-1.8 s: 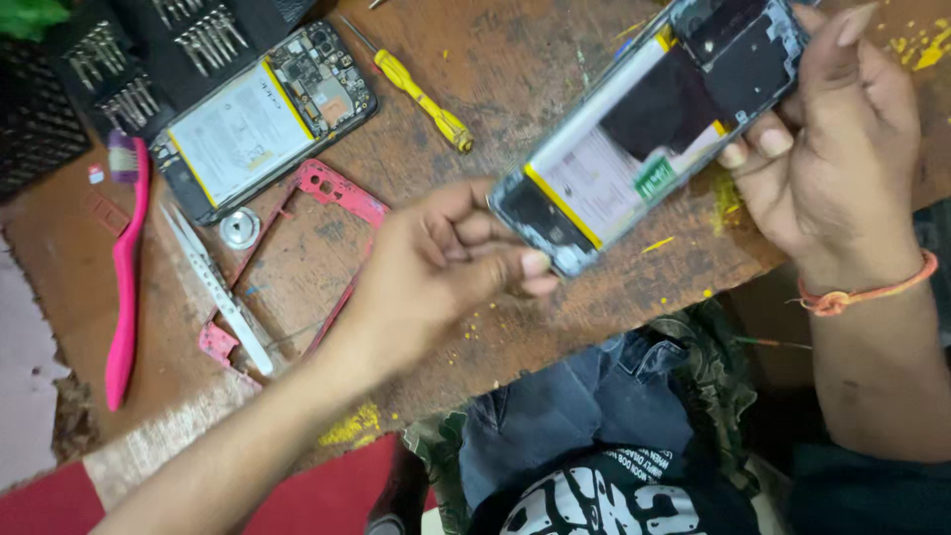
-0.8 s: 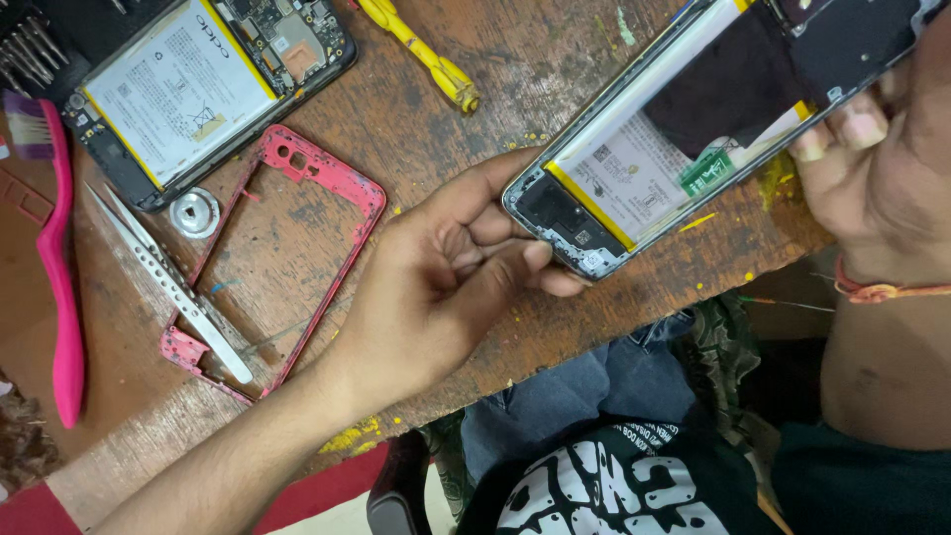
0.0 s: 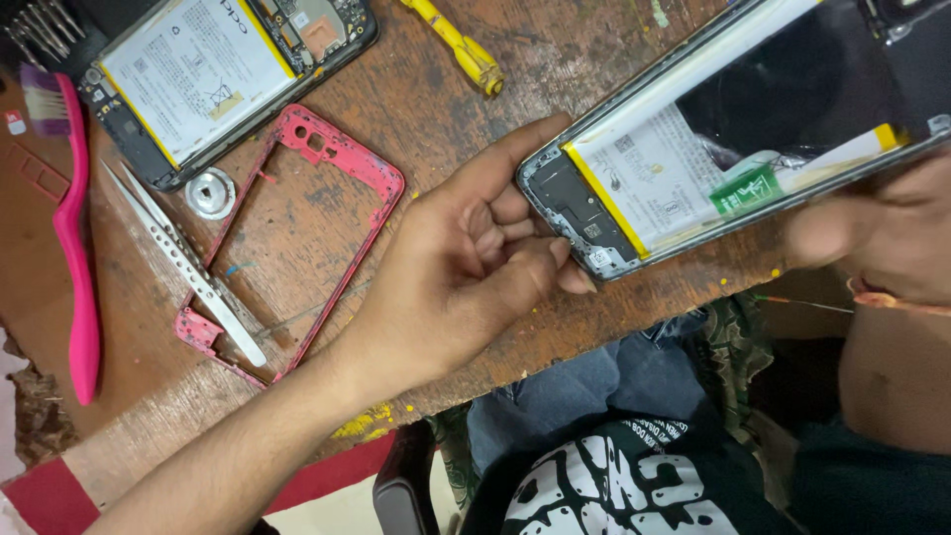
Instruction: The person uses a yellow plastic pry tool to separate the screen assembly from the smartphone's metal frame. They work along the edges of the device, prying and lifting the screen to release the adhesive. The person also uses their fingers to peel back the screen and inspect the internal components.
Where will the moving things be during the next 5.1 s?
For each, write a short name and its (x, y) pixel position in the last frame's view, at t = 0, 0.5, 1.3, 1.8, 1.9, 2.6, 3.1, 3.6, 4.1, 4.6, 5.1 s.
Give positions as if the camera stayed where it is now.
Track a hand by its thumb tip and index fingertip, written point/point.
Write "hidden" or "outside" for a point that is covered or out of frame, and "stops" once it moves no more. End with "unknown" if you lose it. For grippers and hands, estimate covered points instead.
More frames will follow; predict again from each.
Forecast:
opened smartphone with green battery sticker: (758, 119) (789, 174) (753, 267) (710, 303) (706, 317) (750, 255) (743, 297) (715, 310) (728, 274) (754, 268) (752, 276)
left hand: (551, 258)/(563, 122) (559, 265)/(561, 137) (552, 237)/(550, 225) (559, 237)/(535, 241) (558, 237)/(536, 242) (539, 237)/(540, 216) (555, 245)/(548, 230) (554, 244)/(530, 240) (541, 240)/(529, 222) (491, 174)/(494, 178) (550, 253)/(533, 213)
right hand: (744, 237)/(761, 91) (630, 259)/(746, 29) (597, 264)/(666, 140) (584, 279)/(650, 162) (584, 283)/(651, 165) (594, 293)/(670, 150) (666, 296)/(666, 191) (634, 348)/(671, 232) (615, 332)/(680, 195) (617, 297)/(702, 166) (615, 303)/(667, 115)

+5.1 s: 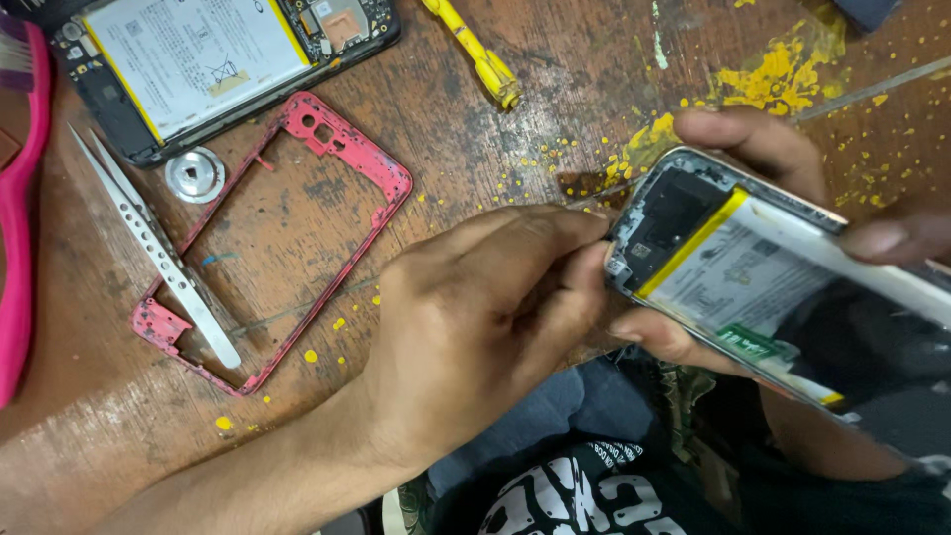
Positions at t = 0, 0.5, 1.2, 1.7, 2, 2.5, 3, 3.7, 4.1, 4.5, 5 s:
opened smartphone with green battery sticker: (795, 305) (734, 348) (731, 356) (792, 330) (805, 304) (817, 291) (926, 234) (888, 93) (789, 65) (640, 103) (718, 23)
yellow screwdriver: (467, 42) (467, 42) (467, 42) (467, 42) (467, 42) (467, 42) outside (518, 157) (615, 397) (568, 394) (536, 405)
left hand: (601, 264)/(587, 222) (595, 272)/(564, 262) (577, 248)/(551, 254) (577, 252)/(575, 231) (585, 250)/(592, 218) (535, 221)/(550, 173) (463, 150)/outside unknown
right hand: (633, 316)/(709, 138) (679, 304)/(611, 151) (724, 284)/(668, 172) (687, 328)/(700, 180) (675, 306)/(709, 160) (687, 296)/(747, 164) (708, 268)/(857, 73) (716, 226)/(673, 145) (710, 228)/(659, 150) (662, 248)/(605, 131) (670, 212)/(646, 58)

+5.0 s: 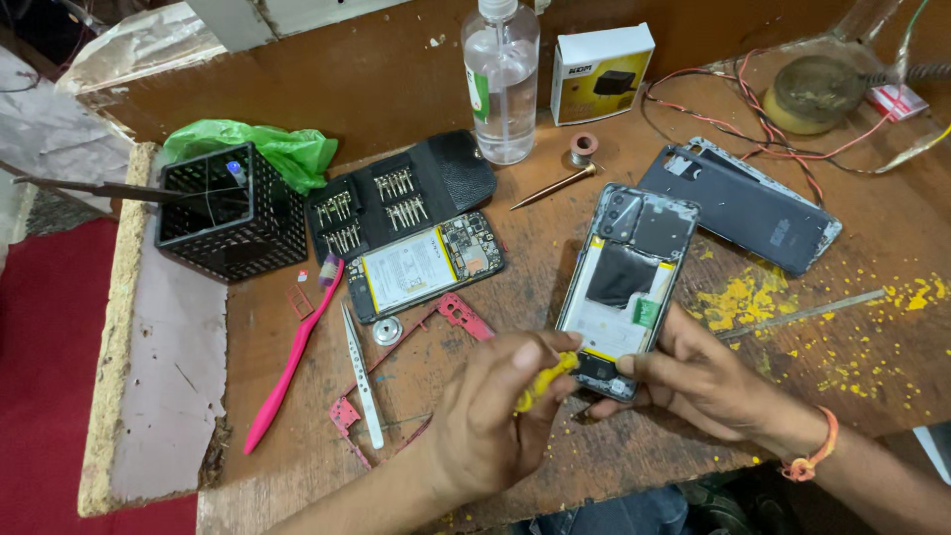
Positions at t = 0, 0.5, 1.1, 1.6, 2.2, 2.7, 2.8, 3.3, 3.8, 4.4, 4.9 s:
opened smartphone with green battery sticker: (624, 285) (625, 283) (589, 284) (597, 265) (592, 265) (590, 265) (593, 264) (602, 257) (632, 234) (655, 220) (659, 218)
yellow screwdriver: (550, 379) (556, 403) (514, 397) (535, 389) (546, 397) (542, 400) (544, 400) (558, 379) (563, 359) (558, 350) (545, 350)
left hand: (567, 377)/(531, 345) (569, 395)/(549, 391) (540, 405)/(497, 377) (542, 402)/(529, 366) (548, 415)/(544, 396) (562, 417)/(556, 398) (560, 424)/(554, 400) (551, 400)/(553, 378) (558, 397)/(551, 372) (541, 393)/(538, 369) (549, 373)/(514, 374)
right hand: (631, 357)/(606, 300) (624, 368)/(604, 306) (601, 363)/(574, 297) (593, 348)/(578, 285) (589, 347)/(573, 280) (589, 345)/(572, 276) (588, 346)/(572, 277) (586, 344)/(578, 273) (600, 323)/(600, 260) (615, 303)/(620, 250) (617, 296)/(628, 242)

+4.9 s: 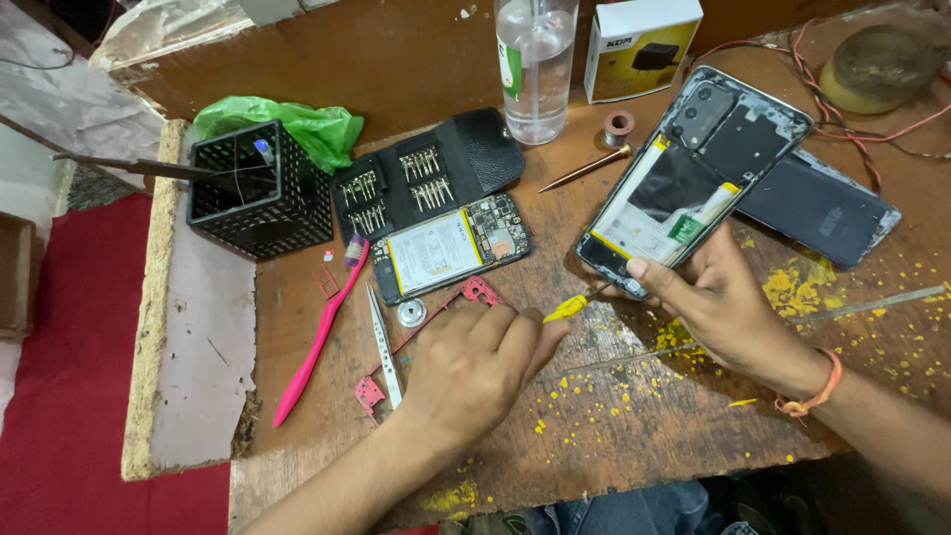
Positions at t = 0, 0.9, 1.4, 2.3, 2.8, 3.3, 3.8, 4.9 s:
opened smartphone with green battery sticker: (687, 181) (752, 148) (771, 203) (830, 149) (655, 223) (635, 284) stops
yellow screwdriver: (562, 311) (585, 307) (595, 311) (570, 280) (557, 262) (547, 318) (541, 321) (543, 298)
left hand: (564, 332)/(529, 331) (581, 319)/(565, 316) (580, 332)/(567, 307) unknown
right hand: (639, 262)/(653, 208) (679, 232)/(704, 189) (786, 192)/(776, 162) (795, 133)/(817, 112) (649, 304)/(616, 275) (631, 376)/(608, 326) stops

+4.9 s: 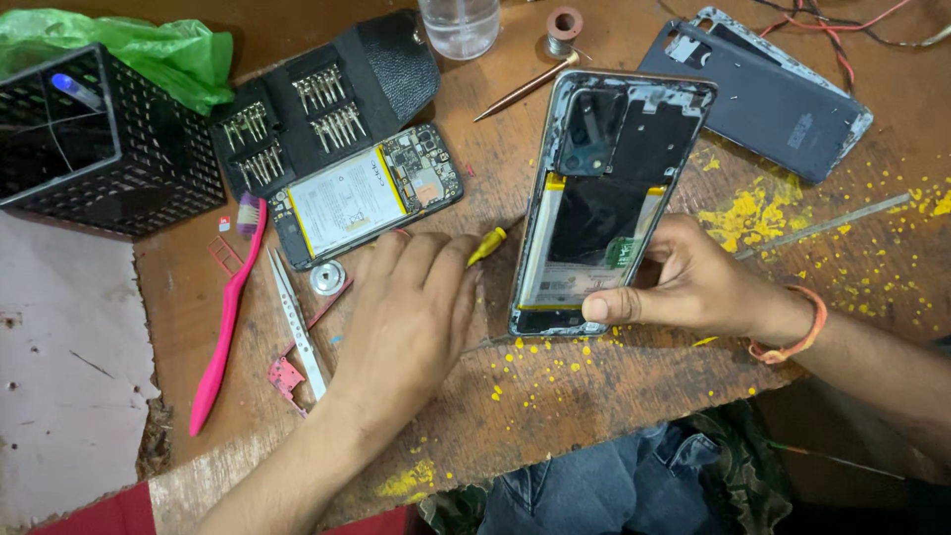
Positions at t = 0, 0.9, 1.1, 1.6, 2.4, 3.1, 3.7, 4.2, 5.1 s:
opened smartphone with green battery sticker: (602, 201) (609, 197) (617, 199) (591, 312) (660, 304) (708, 330) (767, 345) (772, 358) (782, 356)
yellow screwdriver: (484, 247) (472, 230) stops
left hand: (473, 280)/(471, 237) (516, 318)/(525, 287) (533, 327)/(541, 293) (570, 341)/(611, 311) (618, 310)/(621, 258) (639, 344)/(650, 309) (660, 386)/(689, 346) (673, 395)/(699, 355) (647, 398)/(696, 350)
right hand: (595, 315)/(567, 265) (602, 301)/(574, 234) (602, 298)/(577, 199) (663, 339)/(560, 233) (705, 236)/(709, 195) (720, 326)/(769, 254) (716, 370)/(787, 289) (722, 391)/(790, 299) (738, 387)/(816, 307)

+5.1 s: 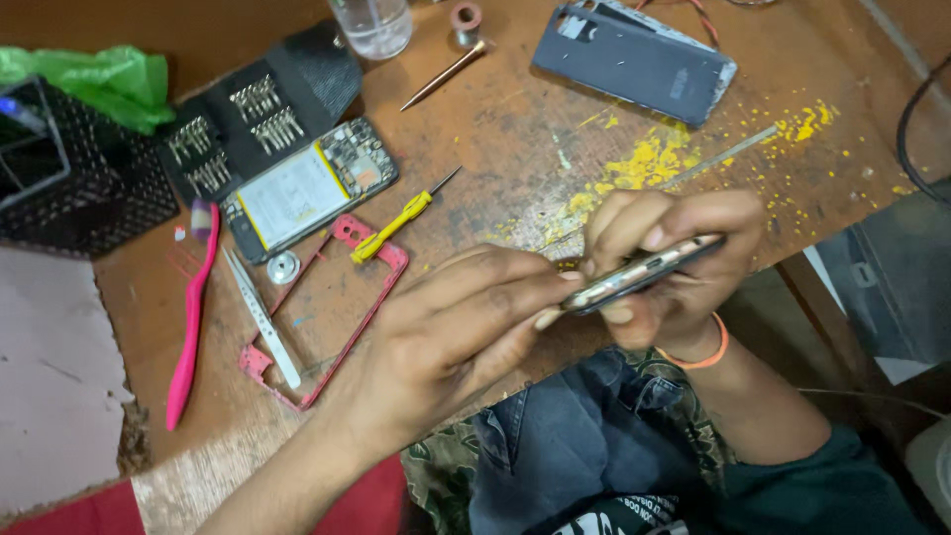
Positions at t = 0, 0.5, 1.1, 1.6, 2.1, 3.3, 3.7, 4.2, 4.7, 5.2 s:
opened smartphone with green battery sticker: (642, 275) (629, 301) (595, 314) (595, 305) (581, 320) (593, 249) (580, 234) (568, 262) (555, 226) (585, 194)
left hand: (541, 333)/(566, 282) (543, 355)/(566, 297) (517, 365)/(541, 322) (524, 374)/(540, 319) (522, 378)/(537, 330) (526, 320)/(525, 268) (520, 305)/(515, 263) (513, 307)/(508, 263) (505, 282)/(499, 241) (504, 289)/(503, 250)
right hand: (614, 309)/(673, 232) (577, 369)/(664, 244) (566, 362)/(640, 286) (570, 365)/(640, 281) (555, 376)/(612, 280) (564, 321)/(625, 200) (552, 307)/(612, 189) (537, 328)/(605, 208) (555, 266)/(614, 170) (655, 181)/(640, 148)

